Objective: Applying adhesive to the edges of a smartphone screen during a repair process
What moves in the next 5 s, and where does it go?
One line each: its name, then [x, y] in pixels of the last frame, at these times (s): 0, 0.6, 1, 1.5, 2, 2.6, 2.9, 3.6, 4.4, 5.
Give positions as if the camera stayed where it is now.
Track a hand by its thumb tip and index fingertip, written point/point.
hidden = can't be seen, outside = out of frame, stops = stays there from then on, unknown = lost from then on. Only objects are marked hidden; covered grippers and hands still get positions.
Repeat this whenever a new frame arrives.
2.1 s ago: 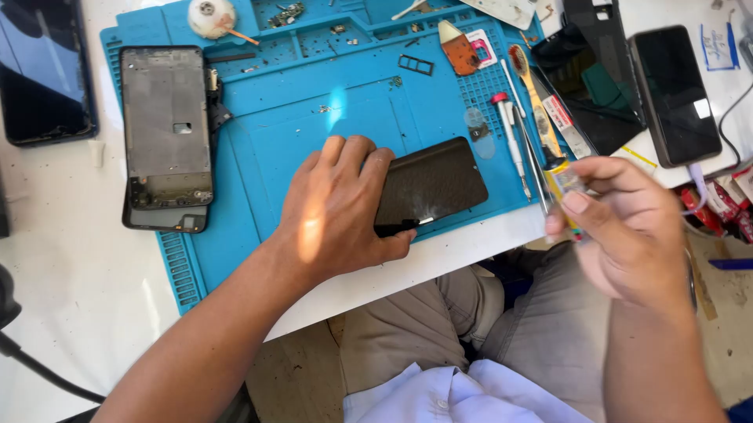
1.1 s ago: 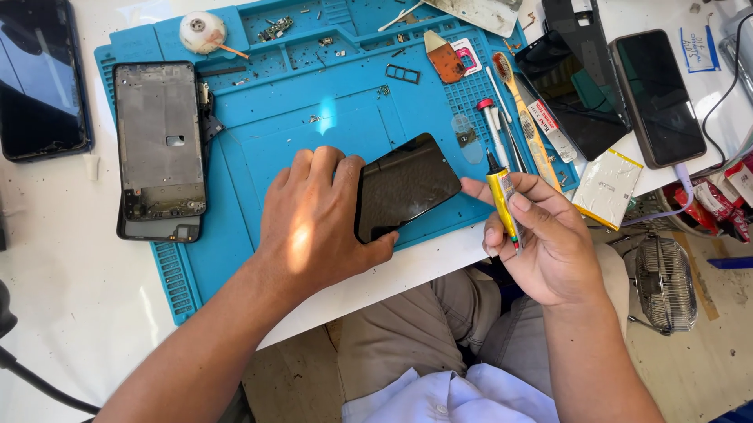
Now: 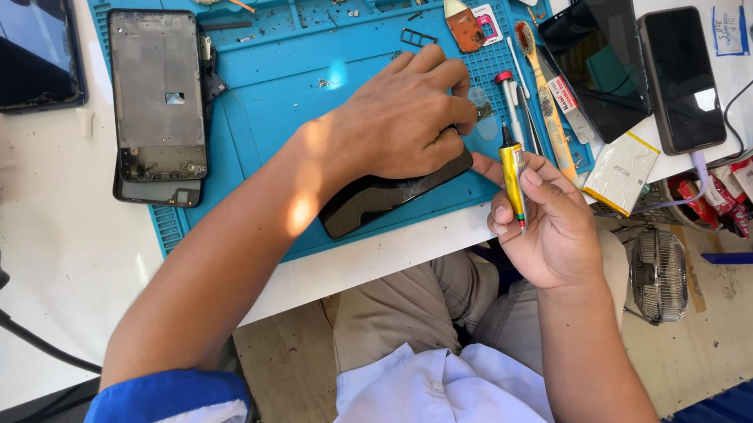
black smartphone with glossy screen: [394, 190] [391, 191] [396, 190] [400, 187] [409, 183] stops
yellow and silver glue tube: [514, 179] [516, 188] [517, 223] [440, 250] [405, 256] [399, 255] stops
left hand: [464, 137]/[460, 137] [458, 146]/[448, 138] [460, 149]/[452, 139] [467, 149]/[453, 137] [477, 178]/[479, 118] [471, 178]/[476, 122] [473, 178]/[478, 119] [475, 178]/[477, 121] stops
right hand: [524, 176]/[516, 164] [525, 190]/[524, 171] [501, 237]/[532, 212] [428, 261]/[448, 243] [394, 260]/[414, 244] [386, 260]/[408, 244] [384, 262]/[406, 246] [387, 257]/[410, 245] stops

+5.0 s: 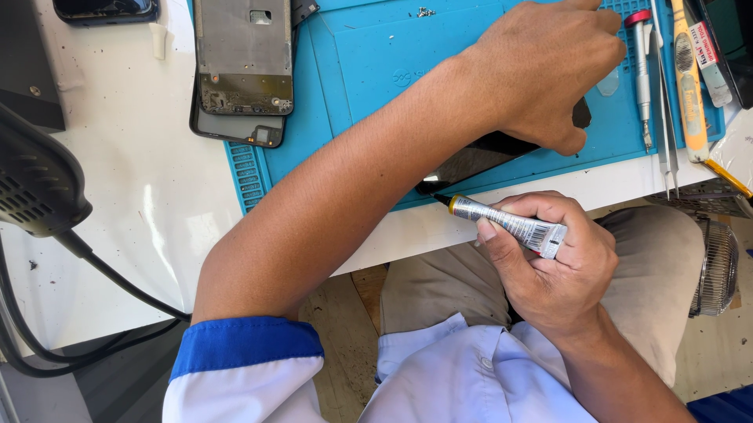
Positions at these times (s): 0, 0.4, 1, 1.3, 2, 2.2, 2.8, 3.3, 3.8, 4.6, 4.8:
yellow and silver glue tube: [502, 221] [502, 221] [505, 222] [508, 221] [508, 220] [513, 220] [514, 218] [515, 218] [523, 217] stops
left hand: [580, 143]/[591, 74] [581, 144]/[588, 78] [580, 144]/[588, 77] [580, 145]/[587, 79] [581, 146]/[588, 78] [579, 146]/[587, 79] [579, 147]/[586, 80] [580, 147]/[587, 78] [581, 147]/[588, 78] [601, 130]/[582, 81] [605, 127]/[581, 80]
right hand: [489, 219]/[512, 209] [489, 218]/[512, 211] [493, 216]/[511, 212] [495, 215]/[515, 213] [493, 217]/[517, 210] [497, 217]/[521, 209] [499, 211]/[522, 206] [500, 211]/[521, 205] [507, 209]/[529, 205] stops

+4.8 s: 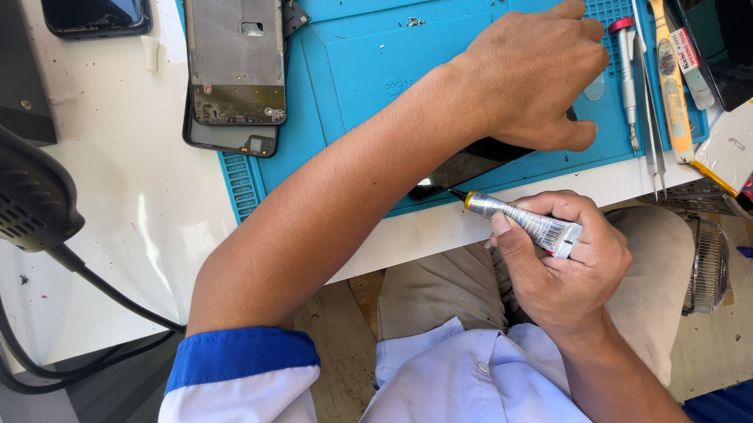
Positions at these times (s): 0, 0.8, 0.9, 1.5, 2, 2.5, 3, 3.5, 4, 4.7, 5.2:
yellow and silver glue tube: [518, 219] [524, 218] [527, 218] [530, 216] [532, 216] [534, 214] [536, 214] [549, 210] [547, 210] [557, 208] [562, 206]
left hand: [593, 131]/[568, 85] [595, 129]/[566, 88] [595, 130]/[565, 88] [598, 129]/[567, 89] [593, 124]/[565, 88] [595, 119]/[566, 86] stops
right hand: [502, 210]/[524, 206] [508, 210]/[530, 207] [511, 209]/[534, 206] [515, 207]/[538, 204] [517, 206]/[542, 204] [517, 205]/[542, 202] [520, 206]/[543, 203] [533, 200]/[557, 199] [532, 201]/[555, 200] [540, 199]/[566, 198] [545, 196]/[571, 196]

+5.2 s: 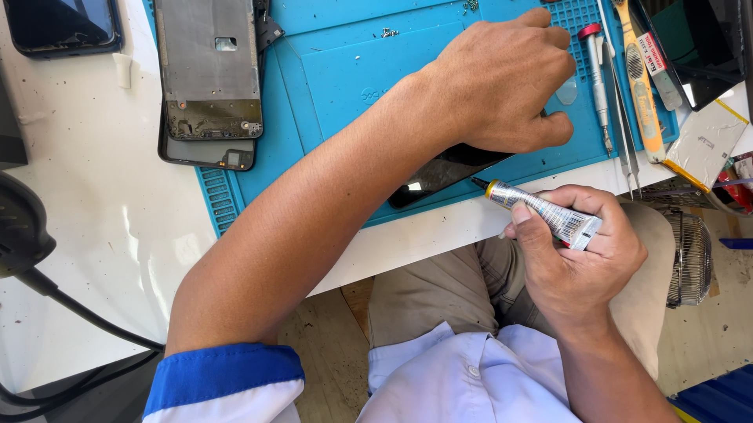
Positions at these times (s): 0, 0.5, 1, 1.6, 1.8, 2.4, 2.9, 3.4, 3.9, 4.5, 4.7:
yellow and silver glue tube: [539, 210] [541, 208] [545, 207] [549, 205] [558, 202] [567, 199] [570, 199] [573, 197] [574, 196] [585, 192] [589, 191]
left hand: [567, 120]/[535, 93] [566, 120]/[535, 92] [563, 118]/[531, 96] [563, 92]/[529, 99] stops
right hand: [521, 201]/[547, 200] [525, 200]/[550, 198] [530, 199]/[555, 198] [534, 195]/[558, 194] [541, 192]/[567, 191] [550, 189]/[577, 188] [551, 187]/[580, 188] [557, 186]/[584, 186] [556, 184]/[584, 185] [567, 179]/[594, 180] [575, 178]/[602, 180]

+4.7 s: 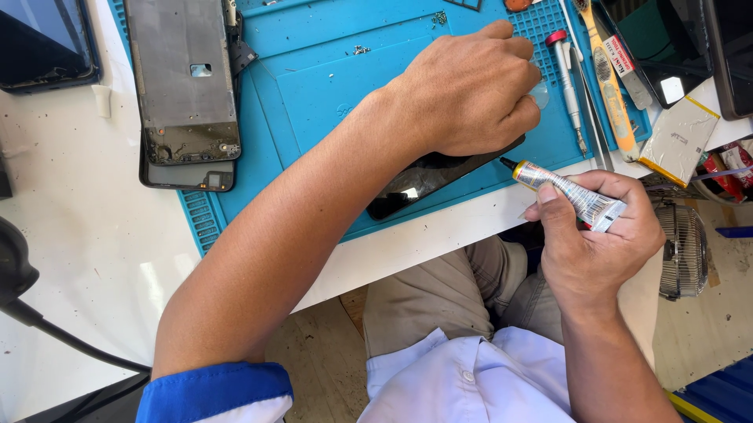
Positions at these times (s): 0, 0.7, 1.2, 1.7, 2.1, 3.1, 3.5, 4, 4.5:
yellow and silver glue tube: [565, 193] [562, 194] [568, 191] [567, 191] [583, 182] [585, 177] [596, 178] [588, 179] [587, 178]
right hand: [550, 181]/[576, 182] [547, 180]/[572, 181] [553, 178]/[580, 179] [551, 178]/[576, 179] [569, 169]/[594, 175] [571, 164]/[595, 169] [581, 169]/[605, 172] [570, 171]/[595, 170] [571, 170]/[596, 168]

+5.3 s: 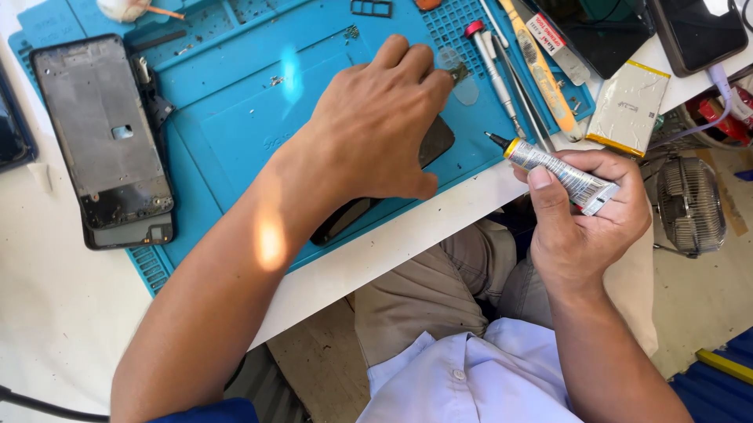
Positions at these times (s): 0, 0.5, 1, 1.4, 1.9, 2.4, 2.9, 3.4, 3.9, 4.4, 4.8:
black smartphone with glossy screen: [376, 179] [376, 174] [420, 164] [419, 173] [422, 166] [423, 165] [420, 166] [422, 167] [424, 164] [421, 163] [391, 158]
yellow and silver glue tube: [557, 172] [561, 179] [547, 199] [530, 194] [516, 194] [517, 188] [514, 183] [512, 180] [542, 161] [530, 132] [525, 117]
left hand: [429, 188]/[427, 105] [419, 198]/[433, 100] [399, 202]/[451, 134] [423, 200]/[442, 152] [422, 181]/[444, 153] [424, 183]/[445, 154] [419, 181]/[444, 155] [424, 181]/[444, 155] [425, 174]/[444, 156] [419, 175]/[443, 155] [399, 200]/[434, 103]
right hand: [539, 171]/[566, 167] [545, 176]/[571, 166] [535, 200]/[556, 190] [516, 198]/[536, 183] [503, 197]/[517, 182] [504, 191]/[515, 176] [499, 183]/[515, 170] [497, 181]/[512, 169] [558, 169]/[547, 146] [550, 132]/[535, 115] [544, 122]/[534, 108]

